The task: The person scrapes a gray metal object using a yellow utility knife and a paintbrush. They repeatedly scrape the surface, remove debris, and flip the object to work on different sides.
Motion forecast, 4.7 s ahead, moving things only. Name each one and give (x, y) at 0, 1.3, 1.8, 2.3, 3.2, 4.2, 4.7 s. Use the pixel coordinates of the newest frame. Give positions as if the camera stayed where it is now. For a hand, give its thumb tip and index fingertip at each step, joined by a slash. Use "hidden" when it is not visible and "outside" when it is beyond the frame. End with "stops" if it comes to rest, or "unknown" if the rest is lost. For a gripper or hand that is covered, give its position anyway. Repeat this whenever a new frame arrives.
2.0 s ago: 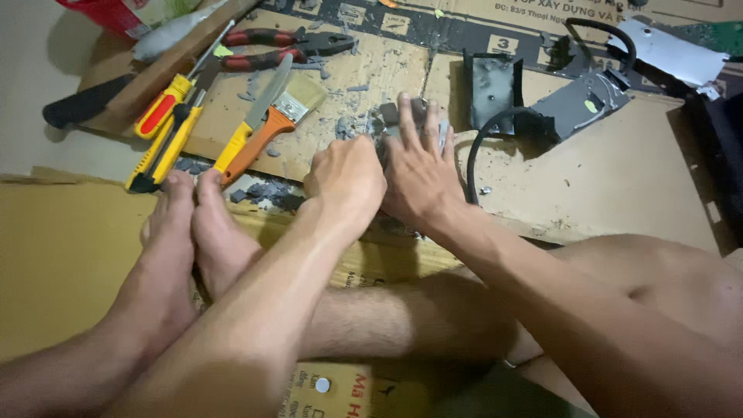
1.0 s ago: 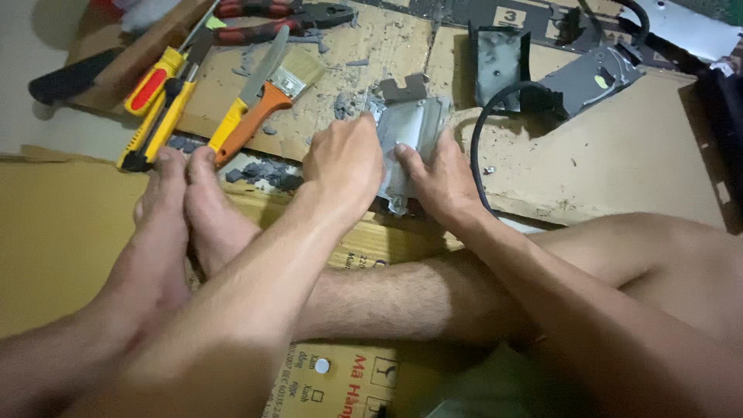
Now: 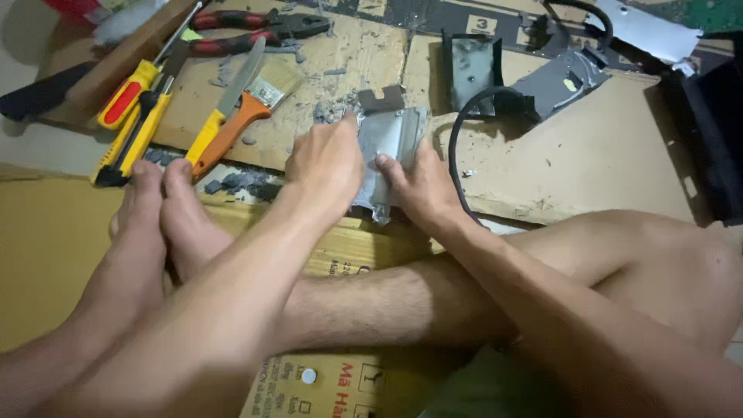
left hand: (350, 162)/(352, 134) (341, 140)/(347, 121) (347, 153)/(348, 131) (371, 168)/(363, 145) (384, 164)/(372, 151) (337, 157)/(342, 140) (346, 153)/(345, 156)

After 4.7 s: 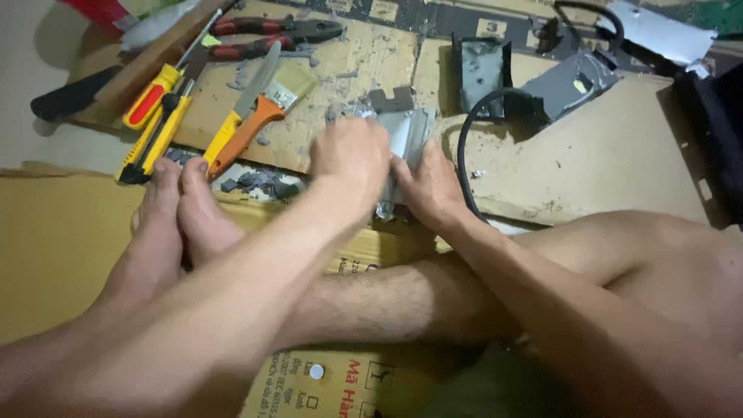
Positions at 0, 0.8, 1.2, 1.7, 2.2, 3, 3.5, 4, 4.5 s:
gray metal casing: (403, 144) (403, 148) (407, 146) (390, 148) (372, 116) (384, 144) (376, 157) (367, 162) (364, 161)
small yellow-handled screwdriver: hidden hidden hidden (350, 162) hidden hidden (320, 162) hidden hidden
left hand: (361, 154)/(360, 157) (352, 156)/(357, 143) (373, 158)/(377, 147) (350, 189)/(355, 183) (333, 175)/(331, 165) (354, 168)/(356, 164) (314, 184)/(315, 172) (301, 211)/(325, 191) (293, 203)/(314, 201)
right hand: (394, 153)/(417, 160) (391, 152)/(421, 154) (394, 157)/(419, 161) (395, 157)/(421, 147) (375, 135)/(398, 123) (379, 176)/(397, 167) (383, 167)/(424, 160) (358, 166)/(398, 158) (358, 168)/(399, 155)

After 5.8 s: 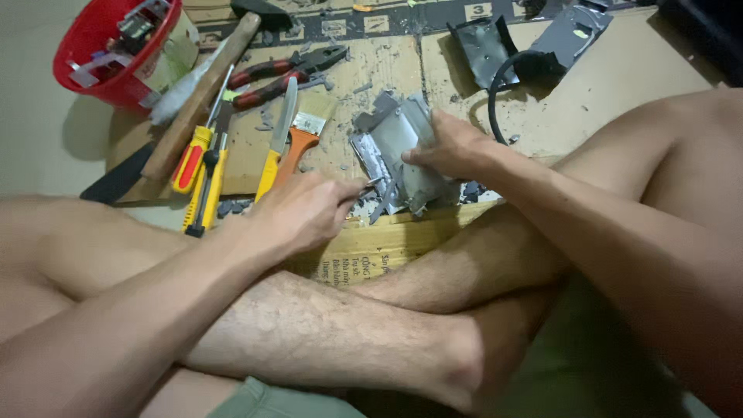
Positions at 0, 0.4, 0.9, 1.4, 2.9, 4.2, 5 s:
small yellow-handled screwdriver: (358, 189) (351, 174) (358, 166) (366, 189) (359, 160) (354, 147) (348, 164)
left hand: (340, 180)/(358, 175) (344, 189)/(361, 185) (344, 181)/(361, 174) (359, 205)/(374, 189) (344, 181)/(359, 176) (327, 172)/(343, 158) (330, 189)/(339, 191)
right hand: (396, 159)/(427, 138) (397, 156)/(425, 134) (399, 156)/(428, 138) (402, 154)/(426, 134) (402, 152)/(425, 130) (398, 152)/(427, 113) (396, 154)/(422, 126)

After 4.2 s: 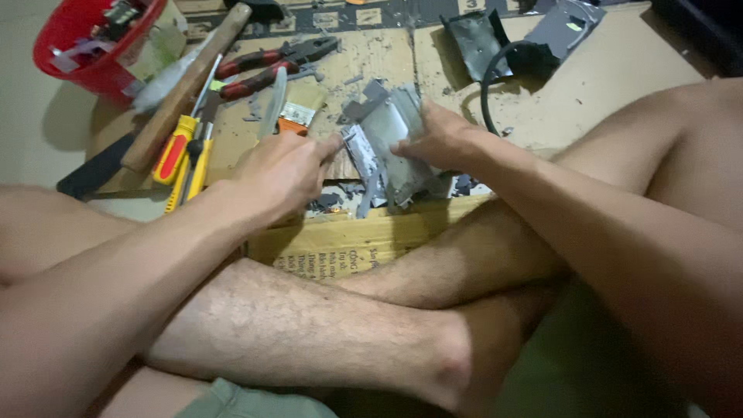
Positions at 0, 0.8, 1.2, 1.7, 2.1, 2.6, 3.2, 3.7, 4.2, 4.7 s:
small yellow-handled screwdriver: (344, 142) (338, 159) (328, 164) (338, 155) (343, 157) (342, 154) hidden hidden hidden hidden
left hand: (316, 166)/(333, 153) (319, 184)/(329, 187) (322, 184)/(325, 187) (319, 184)/(336, 157) (313, 189)/(338, 175) (317, 188)/(330, 192) (346, 197)/(345, 197) (350, 183)/(348, 176) (347, 202)/(348, 189) (349, 196)/(346, 169)
right hand: (390, 148)/(420, 110) (387, 150)/(414, 123) (394, 149)/(418, 127) (389, 151)/(409, 127) (384, 149)/(412, 120) (388, 146)/(416, 127) (388, 148)/(412, 131) (379, 152)/(396, 132) (387, 153)/(416, 134) (389, 153)/(415, 136)

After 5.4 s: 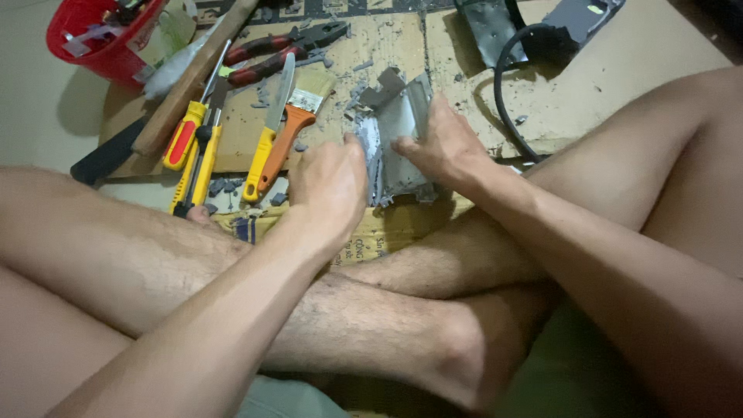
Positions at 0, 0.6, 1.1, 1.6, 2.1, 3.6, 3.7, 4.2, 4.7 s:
left hand: (341, 170)/(346, 141) (346, 173)/(349, 153) (344, 166)/(345, 140) (345, 178)/(347, 154) (348, 191)/(346, 163) (343, 154)/(341, 150) (339, 156)/(341, 153) (345, 171)/(348, 148) (352, 171)/(357, 158)

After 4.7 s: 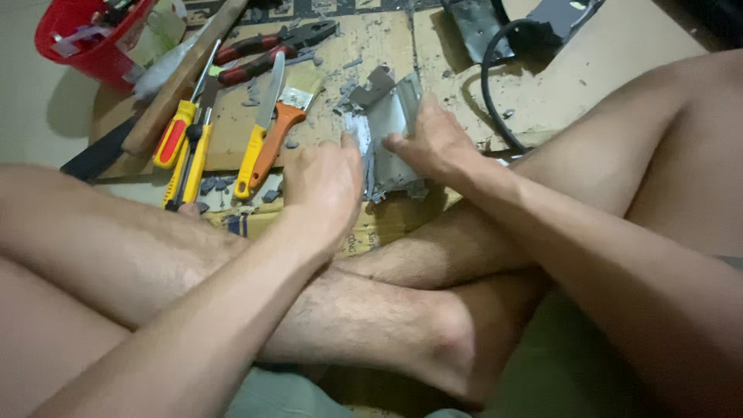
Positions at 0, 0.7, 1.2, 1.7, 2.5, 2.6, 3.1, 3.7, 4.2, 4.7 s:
yellow-handled knife: (260, 124) (260, 124) (260, 124) (260, 124) (260, 124) (260, 115) (305, 143) (324, 152) (335, 145) (329, 142)
small yellow-handled screwdriver: hidden hidden hidden hidden (232, 105) (221, 153) stops
left hand: (344, 170)/(348, 157) (340, 150)/(341, 136) (334, 149)/(339, 153) (324, 156)/(339, 152) (266, 138)/(263, 142) (265, 144)/(255, 138) (301, 139)/(287, 161) (324, 144)/(294, 165) (328, 145)/(286, 174) (308, 133)/(272, 165)
right hand: (387, 140)/(414, 121) (385, 138)/(413, 128) (385, 143)/(413, 134) (384, 147)/(413, 130) (393, 129)/(413, 95) (396, 132)/(414, 107) (394, 130)/(422, 102) (391, 133)/(415, 104) (393, 133)/(418, 114) (394, 137)/(417, 68)

